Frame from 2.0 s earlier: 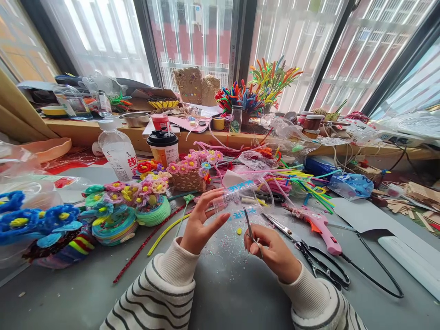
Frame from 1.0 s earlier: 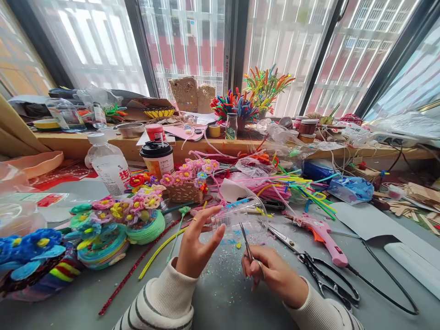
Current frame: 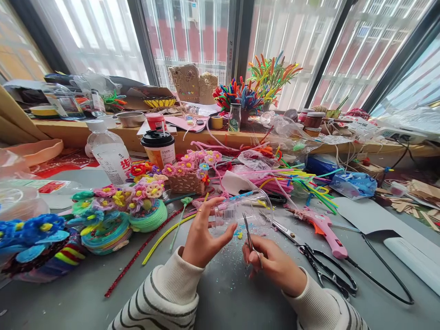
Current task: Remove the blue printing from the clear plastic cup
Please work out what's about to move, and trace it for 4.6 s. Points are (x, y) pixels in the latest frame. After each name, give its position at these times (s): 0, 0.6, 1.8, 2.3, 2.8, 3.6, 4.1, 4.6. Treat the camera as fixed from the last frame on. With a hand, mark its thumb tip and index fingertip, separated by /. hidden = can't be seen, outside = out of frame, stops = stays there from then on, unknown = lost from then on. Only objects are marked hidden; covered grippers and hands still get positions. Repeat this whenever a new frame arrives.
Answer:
right hand: (250, 255)/(249, 261) (251, 257)/(250, 260) (257, 267)/(251, 270) (252, 264)/(247, 270) (247, 255)/(246, 263) (250, 252)/(248, 258) (252, 253)/(246, 259) (248, 251)/(247, 259)

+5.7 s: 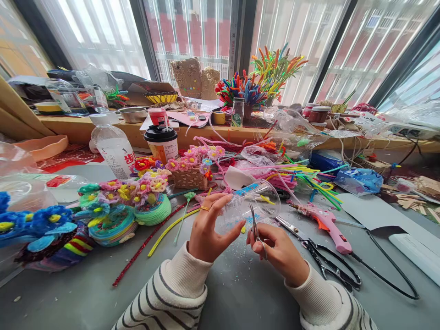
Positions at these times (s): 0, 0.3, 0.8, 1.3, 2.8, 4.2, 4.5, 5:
right hand: (252, 244)/(252, 249) (253, 247)/(253, 250) (250, 243)/(254, 246) (252, 244)/(257, 248) (253, 243)/(260, 253) stops

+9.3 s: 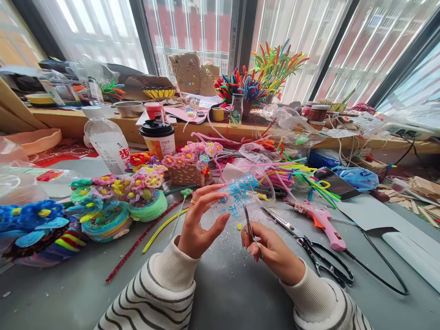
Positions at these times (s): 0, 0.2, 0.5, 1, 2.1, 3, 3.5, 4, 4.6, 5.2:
clear plastic cup with blue printing: (241, 196) (241, 197) (243, 200) (240, 197) (238, 196) (239, 199) (240, 201) (243, 204) stops
left hand: (226, 216)/(227, 198) (227, 216)/(229, 201) (227, 218)/(228, 202) (227, 217)/(226, 203) (225, 217)/(225, 203) (225, 217)/(224, 204) (223, 217)/(224, 202) (233, 222)/(227, 201) (233, 217)/(228, 202) (231, 217)/(226, 199)
right hand: (249, 246)/(248, 248) (255, 248)/(249, 252) (255, 250)/(248, 250) (249, 244)/(247, 248) (252, 247)/(248, 251) (253, 251)/(247, 250) (256, 254)/(248, 254) (256, 253)/(246, 254) (258, 254)/(250, 255) (252, 256)/(249, 254)

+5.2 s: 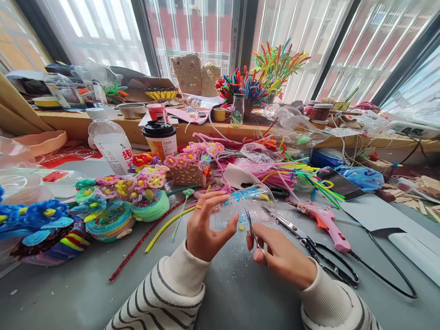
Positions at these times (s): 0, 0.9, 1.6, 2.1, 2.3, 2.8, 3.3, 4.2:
left hand: (233, 217)/(228, 200) (232, 216)/(227, 199) (233, 217)/(228, 201) (238, 222)/(234, 206) (238, 222)/(233, 206) (236, 218)/(229, 205) (235, 218)/(227, 204) (237, 223)/(233, 209)
right hand: (254, 257)/(251, 256) (257, 262)/(246, 265) (256, 260)/(247, 261) (257, 252)/(247, 256) (257, 252)/(246, 254) (254, 246)/(245, 255) (247, 242)/(251, 254) (253, 250)/(248, 255)

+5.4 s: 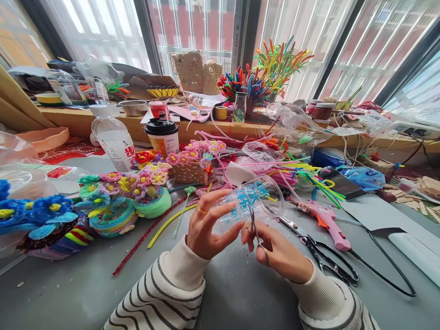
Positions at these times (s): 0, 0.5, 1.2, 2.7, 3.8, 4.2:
clear plastic cup with blue printing: (251, 201) (251, 201) (252, 202) (252, 203) (249, 205) (217, 193)
small metal scissors: (254, 226) (253, 224) (256, 227) (259, 226) (259, 226) (271, 210)
left hand: (240, 222)/(237, 208) (239, 222)/(236, 206) (239, 224)/(236, 208) (242, 227)/(240, 212) (244, 227)/(241, 209) (217, 205)/(211, 187)
right hand: (257, 252)/(249, 251) (254, 249)/(252, 252) (258, 252)/(255, 255) (258, 248)/(264, 251) (264, 240)/(259, 254) (266, 221)/(265, 235)

